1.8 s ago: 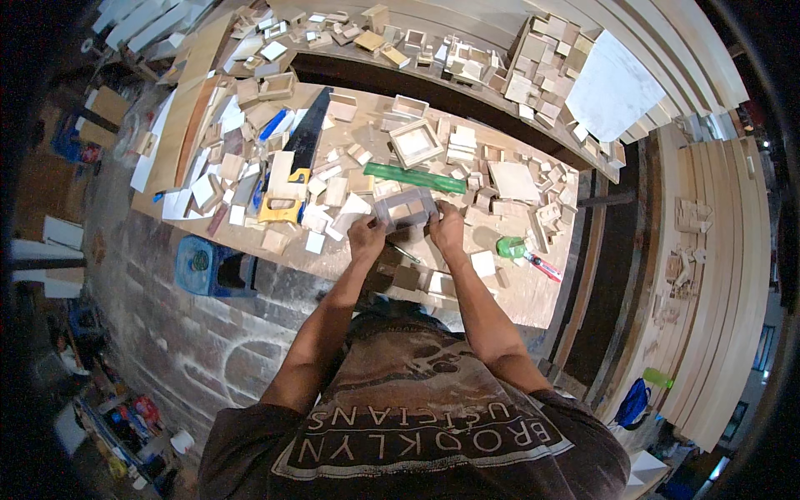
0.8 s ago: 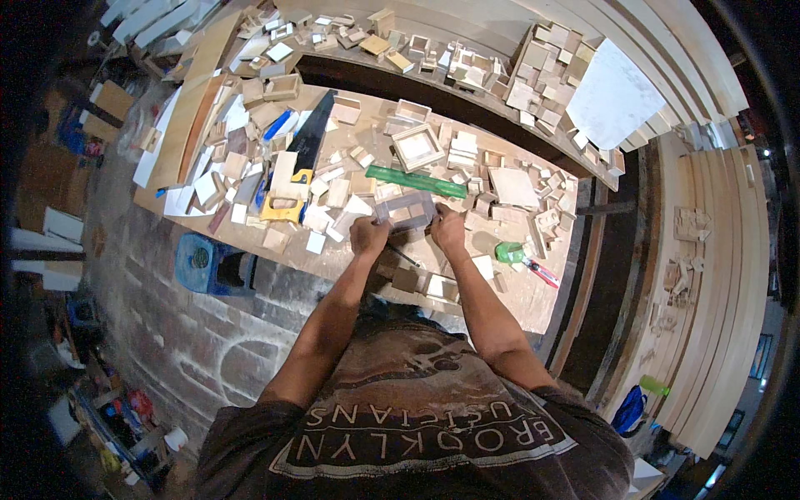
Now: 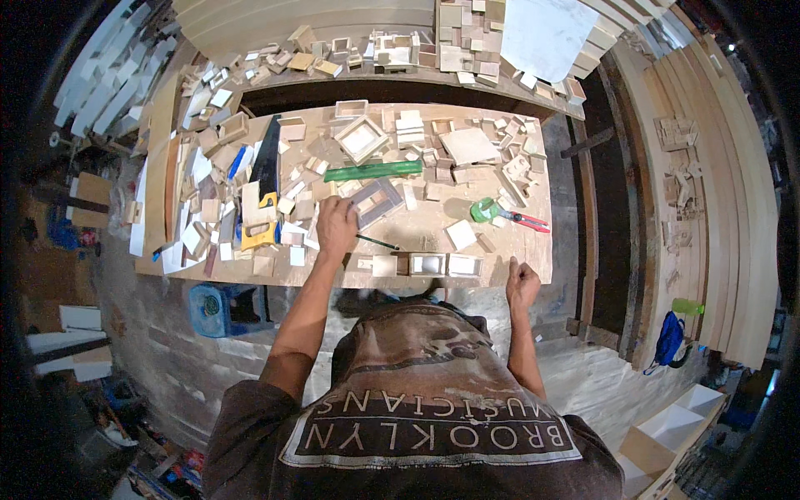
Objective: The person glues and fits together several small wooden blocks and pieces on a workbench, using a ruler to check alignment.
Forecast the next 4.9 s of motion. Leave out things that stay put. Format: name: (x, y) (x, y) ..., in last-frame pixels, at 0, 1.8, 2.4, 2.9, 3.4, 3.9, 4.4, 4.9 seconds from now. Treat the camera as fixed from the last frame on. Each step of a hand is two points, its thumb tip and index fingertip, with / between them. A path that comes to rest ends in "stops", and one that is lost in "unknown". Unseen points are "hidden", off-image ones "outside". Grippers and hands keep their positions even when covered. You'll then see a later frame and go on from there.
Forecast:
left hand: (356, 212)/(351, 204) (380, 215)/(370, 193) (378, 215)/(370, 192) (374, 216)/(370, 192) (370, 217)/(372, 192) (370, 217)/(372, 192) (357, 230)/(341, 217) (353, 225)/(352, 212)
right hand: (512, 259)/(514, 276) (411, 228)/(394, 203) (406, 224)/(396, 207) (406, 214)/(391, 188) (399, 208)/(387, 187) (395, 199)/(393, 190) (389, 207)/(380, 197) (384, 216)/(368, 198)

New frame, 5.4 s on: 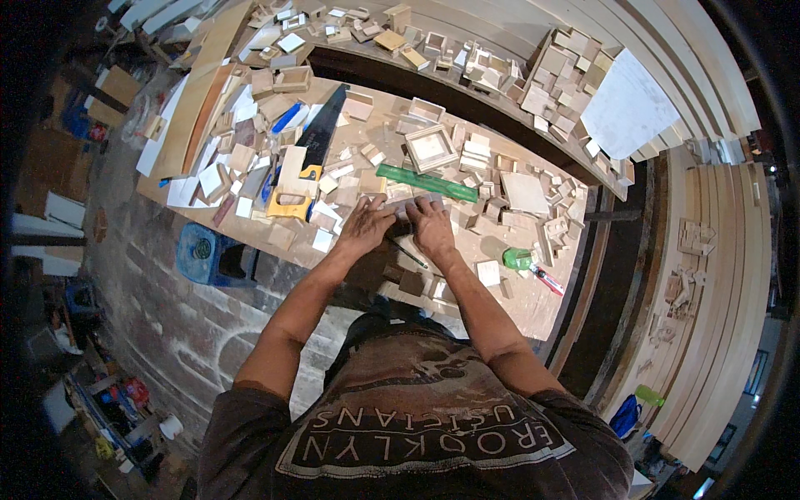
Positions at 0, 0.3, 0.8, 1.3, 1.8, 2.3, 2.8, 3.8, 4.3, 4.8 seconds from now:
left hand: (385, 224)/(391, 219) (386, 228)/(395, 221) (381, 229)/(396, 212) (387, 239)/(394, 225) (391, 244)/(397, 225) (392, 250)/(395, 231) (398, 237)/(395, 199) stops
right hand: (419, 227)/(409, 206) (420, 228)/(409, 207) (421, 228)/(410, 207) (425, 222)/(416, 207) (424, 243)/(415, 229) (424, 242)/(416, 231) (445, 226)/(431, 193) (437, 219)/(444, 204) (438, 227)/(432, 193) (440, 226)/(427, 191)

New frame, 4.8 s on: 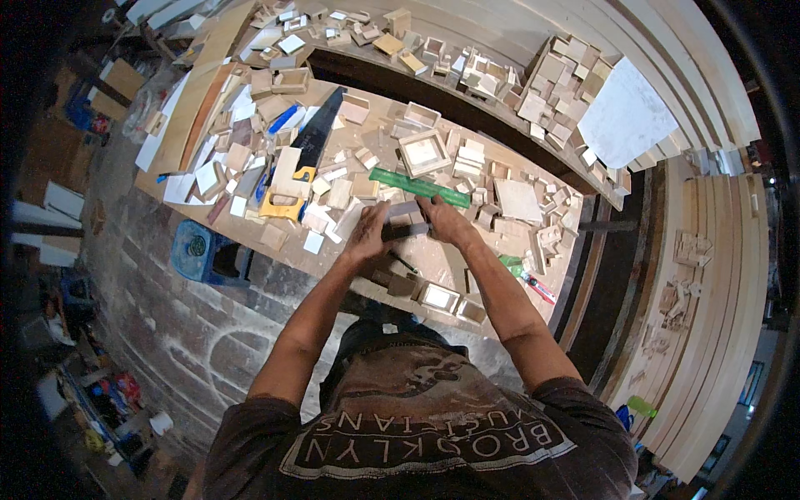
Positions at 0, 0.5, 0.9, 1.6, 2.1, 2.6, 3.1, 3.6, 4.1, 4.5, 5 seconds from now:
gray rectangular wooden frame: (404, 219) (405, 218) (404, 221) (525, 296) (516, 321) stops
left hand: (393, 240)/(387, 201) (393, 241)/(387, 198) (390, 239)/(389, 196) (502, 310)/(521, 270) (499, 332)/(517, 301) (498, 332)/(513, 298) (496, 322)/(510, 294) (495, 318)/(507, 296) (495, 317)/(507, 299) (498, 317)/(516, 299) (496, 318)/(515, 308)
right hand: (433, 231)/(421, 196) (429, 231)/(421, 200) (428, 231)/(424, 201) (535, 315)/(546, 280) (517, 333)/(533, 305) (517, 337)/(531, 311) (524, 327)/(536, 304) (517, 317)/(519, 304) (512, 314)/(514, 304) (526, 313)/(531, 298) (530, 320)/(535, 307)

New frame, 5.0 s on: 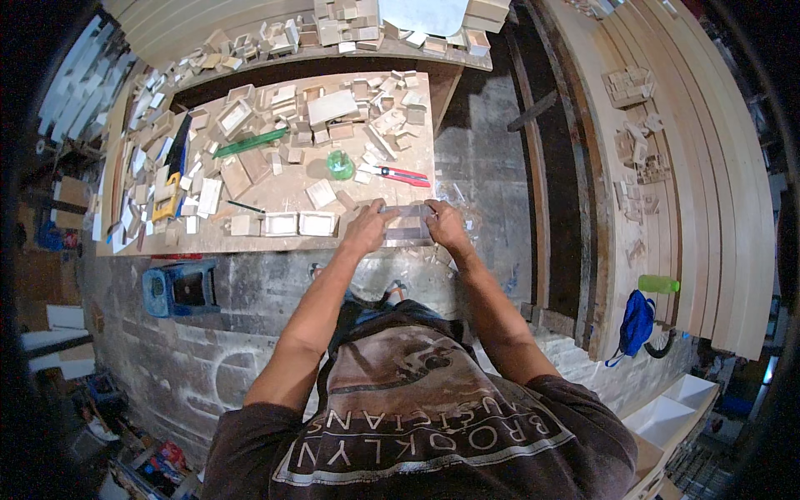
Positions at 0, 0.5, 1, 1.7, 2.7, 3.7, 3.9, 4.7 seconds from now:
right hand: (428, 220)/(428, 204) (420, 219)/(420, 204) (419, 218)/(421, 203) (420, 218)/(422, 204) (408, 244)/(405, 224) (430, 233)/(431, 221) stops

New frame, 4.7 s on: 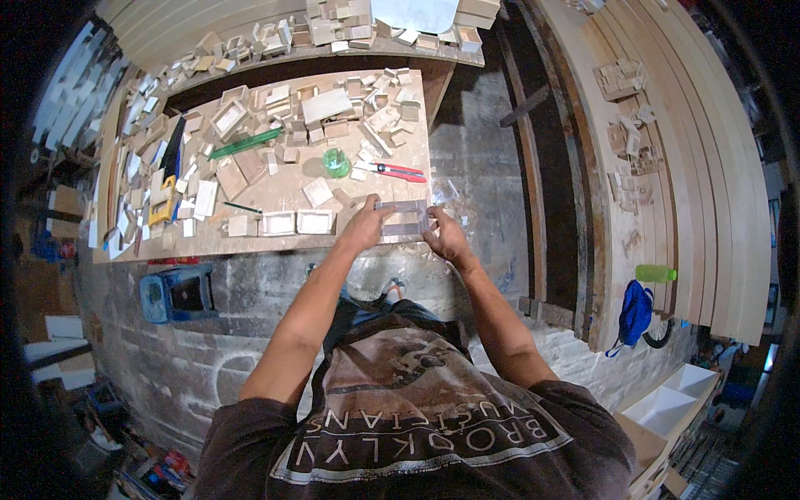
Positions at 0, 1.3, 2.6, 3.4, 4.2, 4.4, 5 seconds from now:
left hand: (376, 225)/(393, 209) (414, 231)/(374, 218) (424, 228)/(369, 215) (421, 236)/(367, 213) stops
right hand: (426, 232)/(428, 213) (431, 209)/(436, 214) (424, 214)/(374, 210) (437, 224)/(391, 205) (435, 225)/(414, 204) (426, 227)/(405, 208) (410, 220)/(391, 208)

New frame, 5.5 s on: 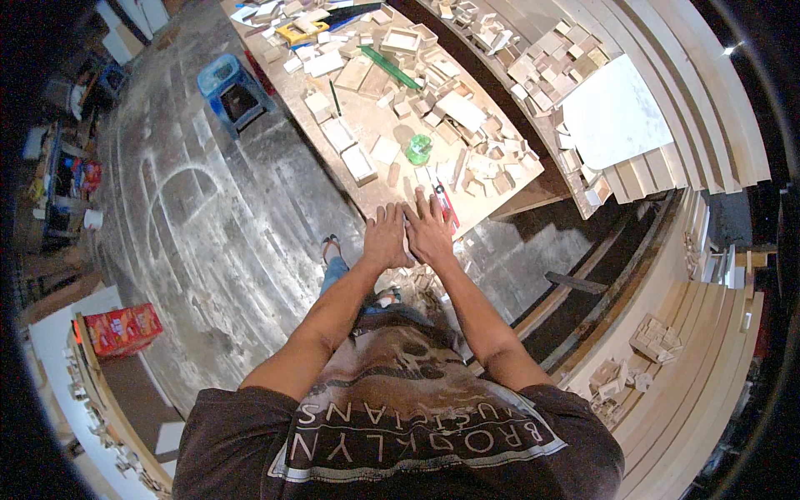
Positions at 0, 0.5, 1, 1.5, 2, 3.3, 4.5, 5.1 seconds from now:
left hand: (409, 264)/(396, 206) (409, 263)/(396, 205) (416, 257)/(392, 202) (421, 260)/(393, 205) (417, 259)/(392, 204) (419, 255)/(392, 223) (414, 261)/(392, 227) (388, 226)/(387, 216)
right hand: (409, 226)/(408, 206) (423, 221)/(429, 201) (431, 247)/(435, 247) (425, 244)/(430, 251) (429, 254)/(436, 231) (424, 259)/(409, 214) (426, 249)/(425, 227) (421, 246)/(425, 241)

